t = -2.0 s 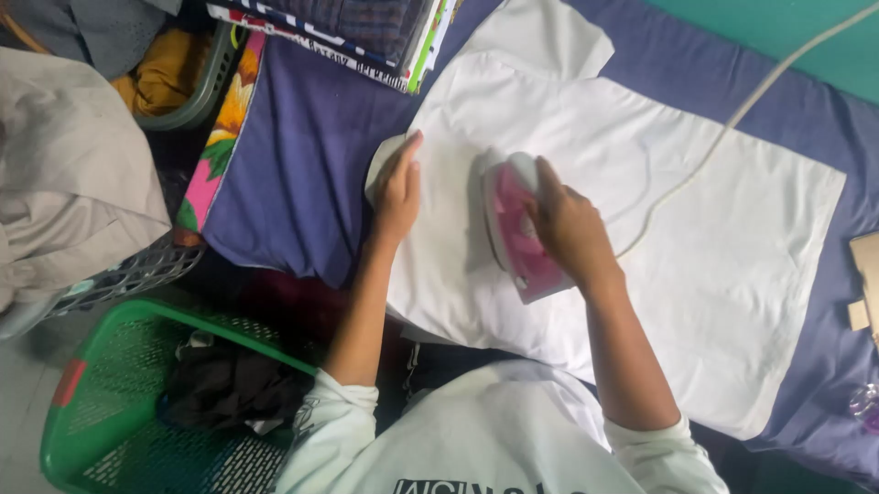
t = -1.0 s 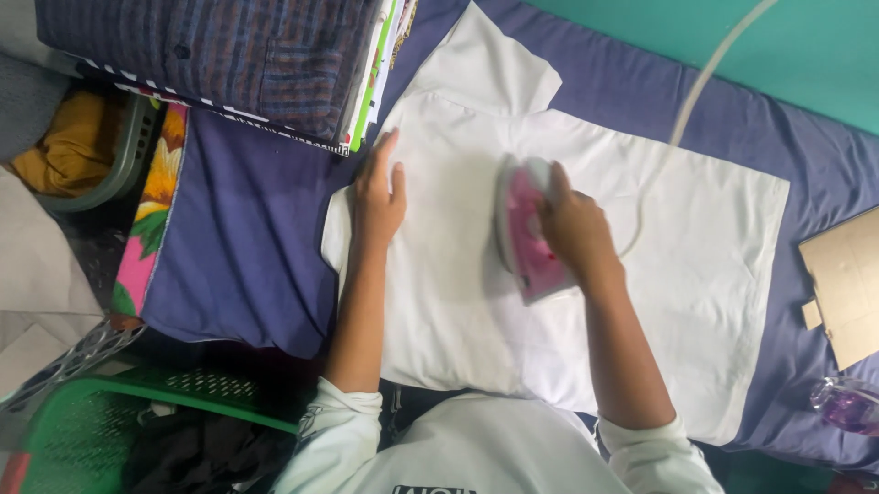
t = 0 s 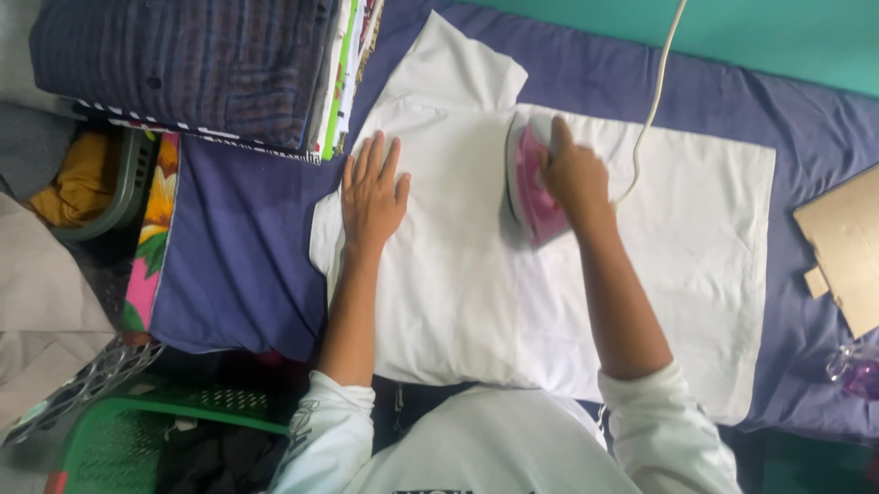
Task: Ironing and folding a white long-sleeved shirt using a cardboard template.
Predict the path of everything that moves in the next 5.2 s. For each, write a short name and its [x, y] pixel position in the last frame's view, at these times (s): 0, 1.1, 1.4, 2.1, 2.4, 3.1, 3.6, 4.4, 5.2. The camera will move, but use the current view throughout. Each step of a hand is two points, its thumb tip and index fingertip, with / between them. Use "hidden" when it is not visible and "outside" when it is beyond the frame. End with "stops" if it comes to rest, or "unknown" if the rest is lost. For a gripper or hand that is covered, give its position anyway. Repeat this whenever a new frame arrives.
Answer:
pink and white electric iron: [540, 181] [590, 367] [584, 360] [651, 348] [650, 339] [643, 244] [718, 269] [748, 279] [678, 196]
left hand: [409, 176]/[397, 141] [394, 177]/[387, 147] [395, 201]/[407, 176] [453, 277]/[444, 242] [478, 247]/[480, 214] [501, 218]/[492, 180] [501, 222]/[493, 182] [485, 211]/[479, 182] [523, 153]/[531, 121]
right hand: [539, 153]/[555, 123] [591, 357]/[597, 315] [582, 348]/[592, 306] [661, 326]/[692, 305] [652, 329]/[679, 290] [653, 226]/[678, 192] [749, 244]/[766, 223] [763, 256]/[783, 224] [673, 187]/[691, 156]

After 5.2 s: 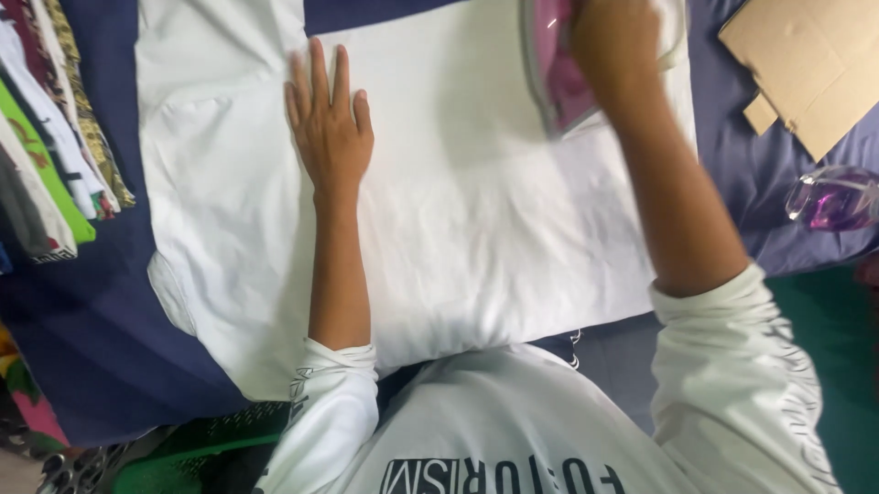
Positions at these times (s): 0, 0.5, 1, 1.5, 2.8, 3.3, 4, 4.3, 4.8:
pink and white electric iron: [566, 58] [665, 92] [453, 226] [554, 213] [513, 277] [683, 241] [427, 184] [504, 137] [666, 141]
left hand: [359, 90]/[342, 47] [341, 75]/[313, 36] [350, 193]/[338, 156] [388, 207]/[355, 170] [408, 266]/[387, 233] [421, 267]/[398, 231] [355, 174]/[338, 140] [373, 168]/[348, 134] [375, 166]/[345, 129]
right hand: [557, 47]/outside [700, 39]/[709, 38] [459, 217]/[436, 159] [571, 203]/[563, 146] [529, 264]/[509, 220] [702, 227]/[721, 178] [394, 143]/[400, 104] [500, 91]/[503, 46] [687, 118]/[712, 51]

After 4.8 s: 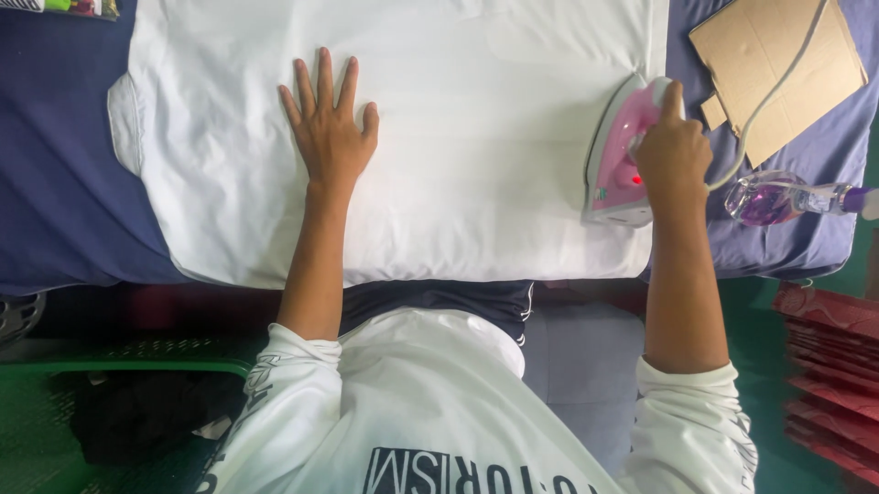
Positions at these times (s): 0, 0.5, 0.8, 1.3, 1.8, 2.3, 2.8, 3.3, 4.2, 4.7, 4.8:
pink and white electric iron: [629, 152] [551, 123] [379, 116] [430, 89] [519, 103] [625, 135] [649, 97] [325, 141] [239, 277] [235, 298] [234, 298]
white shirt: [405, 123] [405, 123] [405, 123] [405, 123] [405, 123] [405, 123] [405, 123] [405, 123] [378, 118] [388, 135] [388, 139]
left hand: [370, 106]/[351, 59] [327, 89]/[321, 62] [291, 82]/[293, 38] [318, 80]/[296, 31] [318, 84]/[293, 31] [311, 85]/[286, 30] [235, 121]/[209, 92] [196, 298]/[192, 292] [211, 313]/[224, 317] [232, 326]/[242, 337] [224, 329]/[235, 343]
right hand: [650, 136]/[678, 83] [569, 109]/[588, 44] [378, 84]/[372, 28] [444, 44]/outside [540, 71]/[544, 25] [650, 118]/[679, 68] [670, 78]/[688, 21] [339, 119]/[286, 80] [265, 260]/[215, 240] [279, 285]/[219, 269] [279, 291]/[220, 277]

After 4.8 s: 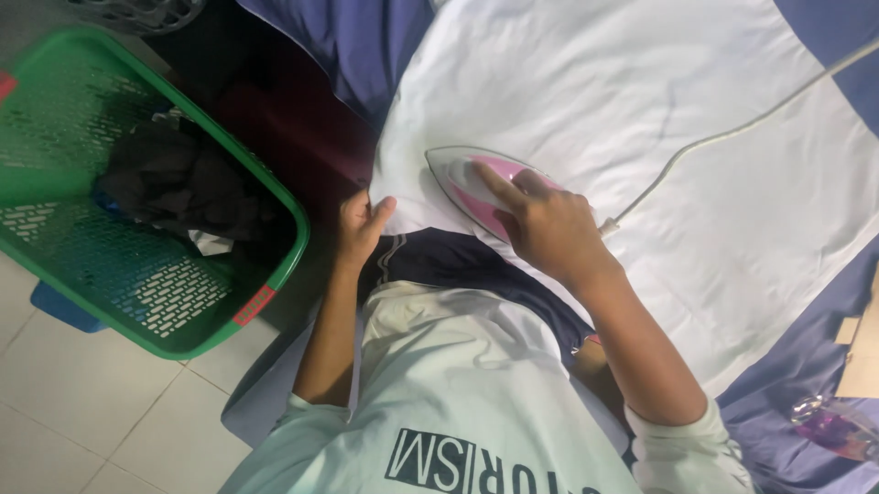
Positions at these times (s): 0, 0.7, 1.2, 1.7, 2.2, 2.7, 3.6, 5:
pink and white electric iron: [490, 192] [820, 370] outside outside outside outside outside outside
white shirt: [618, 165] [620, 174] [620, 174] [620, 174] [620, 174] [620, 174] [620, 174] [632, 181]
left hand: [397, 199]/[386, 216] [373, 218]/[360, 214] [679, 227]/[680, 229] [658, 239]/[693, 200] [670, 245]/[707, 203] [677, 239]/[711, 201] [694, 225]/[716, 196] [402, 207]/[407, 182]
right hand: [500, 213]/[477, 166] [665, 361]/[686, 318] [727, 358]/[770, 333] [801, 402]/[851, 409] outside outside [839, 236]/outside [745, 349]/[769, 369]

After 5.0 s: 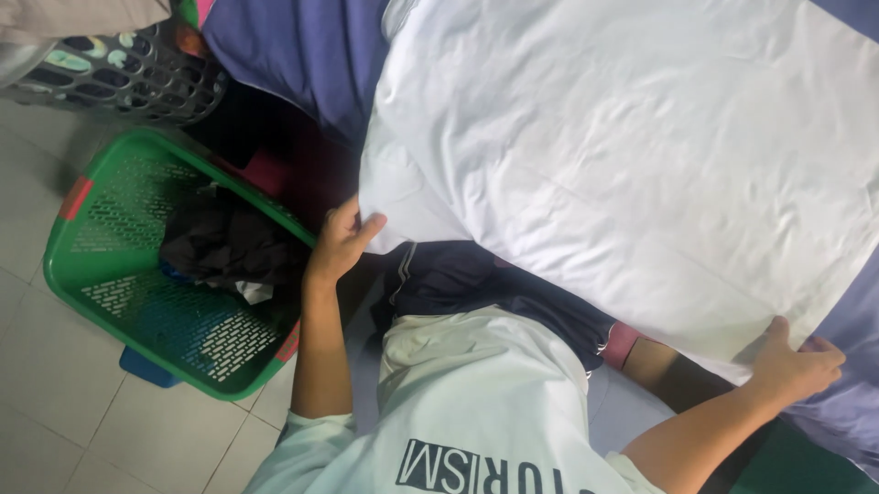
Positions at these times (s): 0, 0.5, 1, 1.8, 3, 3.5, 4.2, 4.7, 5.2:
white shirt: [611, 165] [658, 154] [680, 83] [559, 201] [783, 212] [745, 350] [687, 240] [563, 266] [586, 278]
left hand: [379, 221]/[383, 199] [407, 91]/[419, 31] outside [464, 260]/[541, 193] outside [733, 45]/[727, 32] [460, 37]/[467, 39] [266, 236]/[259, 229] [517, 270]/[474, 250]
right hand: [785, 322]/[817, 341] outside unknown

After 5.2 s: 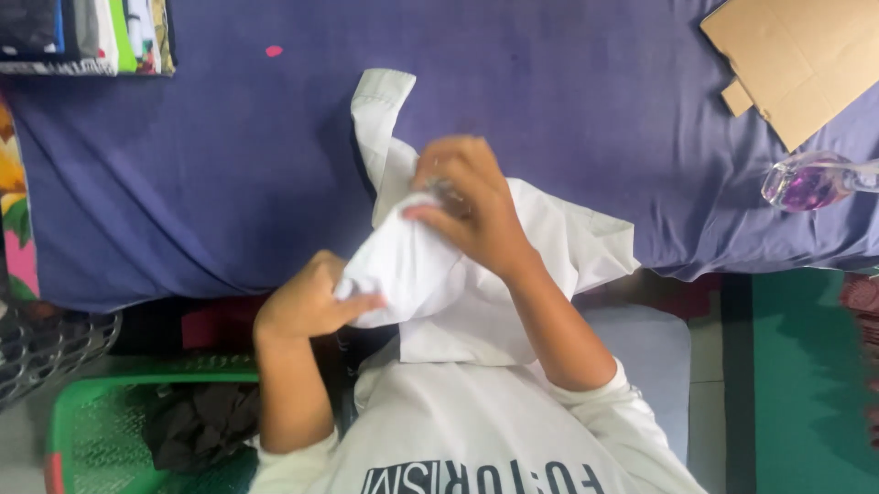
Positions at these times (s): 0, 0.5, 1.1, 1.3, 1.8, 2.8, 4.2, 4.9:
white shirt: [467, 261] [473, 238] [486, 220] [483, 218] [359, 199] [480, 132] [400, 71] outside
left hand: [388, 303]/[350, 308] [372, 236]/[380, 203] [423, 226]/[446, 204] [416, 234]/[436, 202] [173, 262]/[191, 161] [296, 138]/[313, 128] [74, 392]/[125, 333] [214, 277]/[234, 271]
right hand: [398, 215]/[416, 191] [417, 319]/[463, 271] [498, 270]/[502, 296] [479, 272]/[491, 273] [627, 300]/[631, 268] [702, 125]/[693, 127] unknown

